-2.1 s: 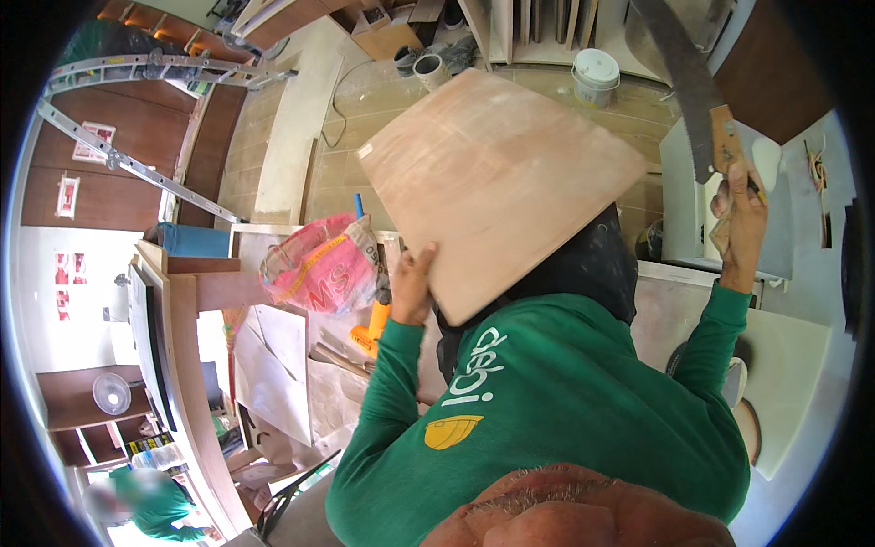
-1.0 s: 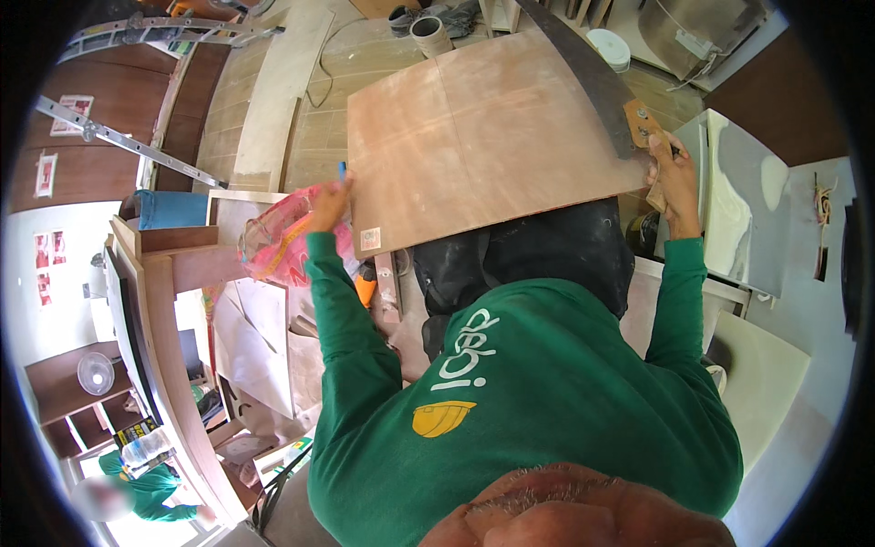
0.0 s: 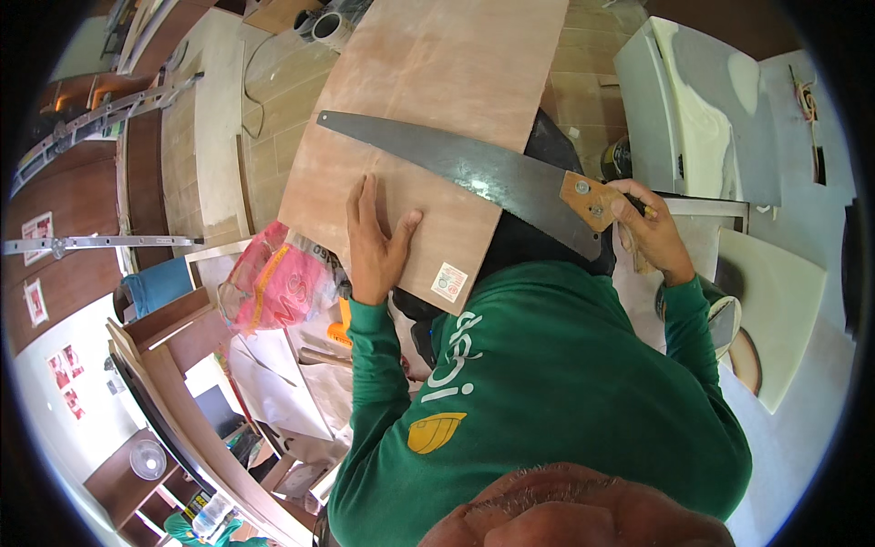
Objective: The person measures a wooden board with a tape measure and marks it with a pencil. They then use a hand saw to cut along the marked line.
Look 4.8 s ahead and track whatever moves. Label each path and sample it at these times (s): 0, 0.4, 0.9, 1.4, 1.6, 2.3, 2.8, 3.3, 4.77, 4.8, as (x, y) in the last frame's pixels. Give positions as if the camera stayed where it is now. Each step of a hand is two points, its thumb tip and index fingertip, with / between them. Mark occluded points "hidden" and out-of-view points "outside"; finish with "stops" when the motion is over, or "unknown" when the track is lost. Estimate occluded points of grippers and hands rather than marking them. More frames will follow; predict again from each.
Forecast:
black pencil: (638, 205) (626, 206) (590, 186) (591, 191) (590, 190) (590, 191) (567, 176) (547, 152) stops
left hand: (417, 217)/(367, 175) (429, 172)/(387, 139) (424, 165)/(375, 140) (424, 165)/(368, 138) stops
right hand: (614, 202)/(607, 192) (601, 207)/(598, 196) (571, 186)/(570, 176) (573, 190)/(569, 179) (572, 187)/(569, 179) (573, 190)/(569, 180) (555, 183)/(548, 165) (553, 181)/(541, 167) stops

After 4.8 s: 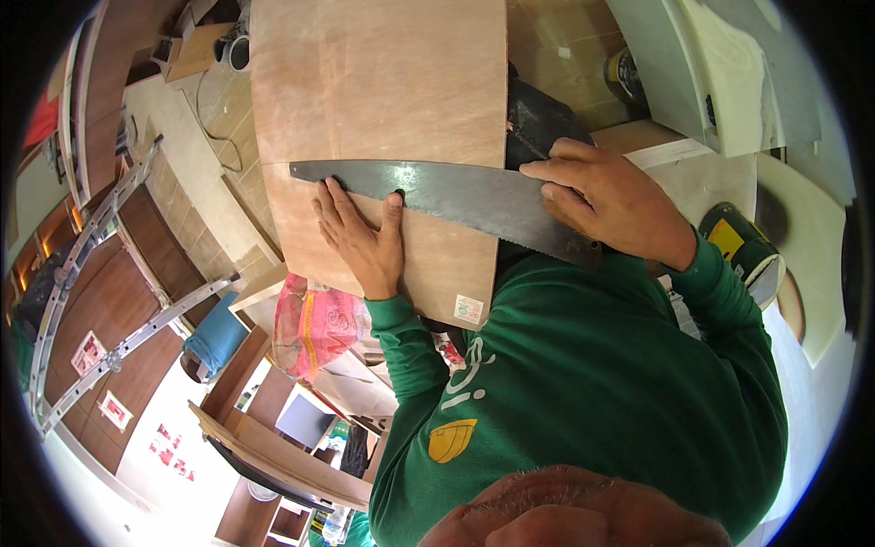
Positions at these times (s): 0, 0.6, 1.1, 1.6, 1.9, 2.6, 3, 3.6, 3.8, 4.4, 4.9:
black pencil: (533, 148) (534, 149) (533, 148) (533, 146) (532, 146) (544, 130) (542, 115) (530, 58) (535, 67) (482, 153) (539, 164)
right hand: (555, 195)/(533, 172) (555, 195)/(539, 171) (555, 192)/(538, 170) (556, 190)/(537, 171) (555, 188)/(538, 168) (556, 180)/(548, 150) (565, 167)/(547, 140) (560, 73)/(528, 43) (555, 78)/(536, 61) (525, 153)/(504, 141) (590, 159)/(550, 140)

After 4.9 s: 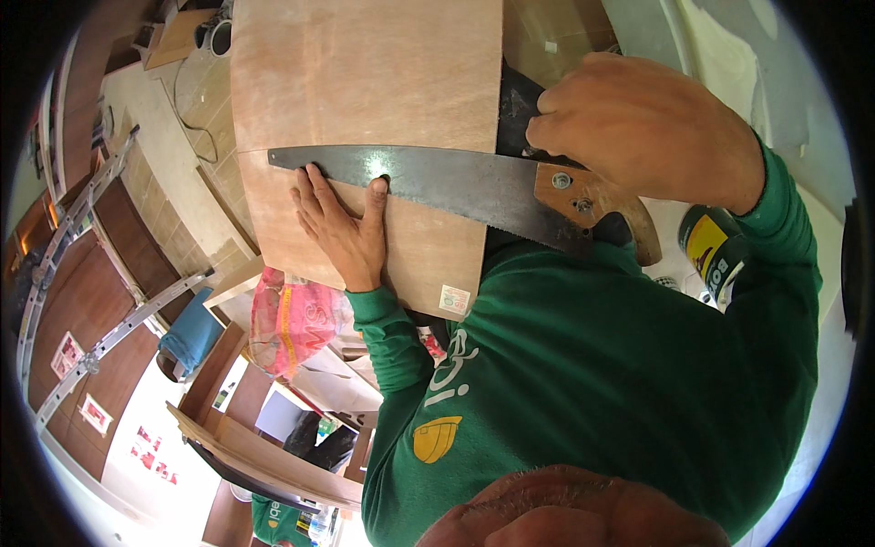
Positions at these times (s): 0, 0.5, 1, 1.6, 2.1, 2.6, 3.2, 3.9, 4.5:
plywood board: (366, 103) (368, 105) (357, 101) (358, 122) (374, 115) (347, 101) (399, 104) stops
hand saw with wooden handle: (473, 183) (481, 177) (481, 174) (489, 172) (515, 86) (550, 34) (515, 72) (506, 60) (504, 56)
black pencil: (537, 150) (494, 141) (316, 140) (597, 138) (666, 145) (682, 112) (623, 68) (625, 58) (623, 55)
left hand: (386, 181)/(311, 166) (391, 179)/(312, 168) (392, 173)/(315, 165) (390, 171)/(314, 166) (320, 211)/(281, 230) (295, 215)/(256, 235) (287, 186)/(250, 186) (292, 183)/(262, 180) (288, 185)/(260, 182)
right hand: (589, 148)/(550, 126) (542, 145)/(520, 134) (332, 134)/(336, 123) (605, 144)/(591, 126) (632, 146)/(630, 131) (648, 105)/(643, 87) (601, 100)/(605, 86) (603, 84)/(604, 71) (602, 82)/(605, 74)

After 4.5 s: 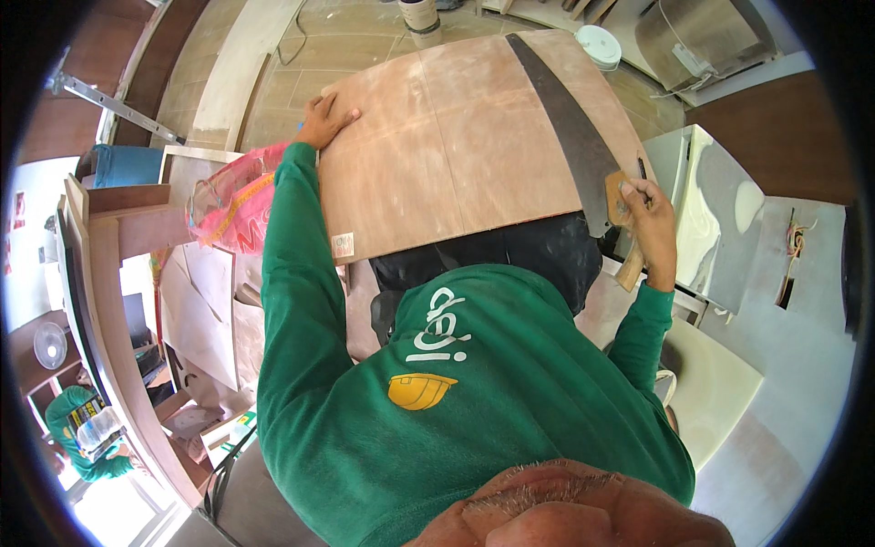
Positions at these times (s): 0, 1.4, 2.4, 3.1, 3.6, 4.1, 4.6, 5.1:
plywood board: (472, 137) outside (461, 71) (454, 72) (466, 74) (466, 76) (468, 69) (493, 70)
hand saw with wooden handle: (582, 144) (641, 172) (673, 179) (614, 144) (721, 228) (725, 230) (754, 236) (617, 82)
black pencil: (644, 181) (665, 242) hidden (657, 206) (741, 269) (732, 246) (722, 223) (722, 223)
left hand: (357, 112)/(333, 94) outside (394, 67)/(384, 60) (399, 64)/(391, 62) (399, 67)/(390, 60) (400, 70)/(390, 62) (412, 58)/(402, 59) (446, 45)/(441, 46)
right hand: (626, 186)/(626, 189) (644, 229)/(635, 222) (672, 221)/(668, 216) (631, 203)/(633, 197) (715, 264)/(712, 265) (721, 263)/(717, 258) (743, 282)/(740, 269) (635, 147)/(636, 132)

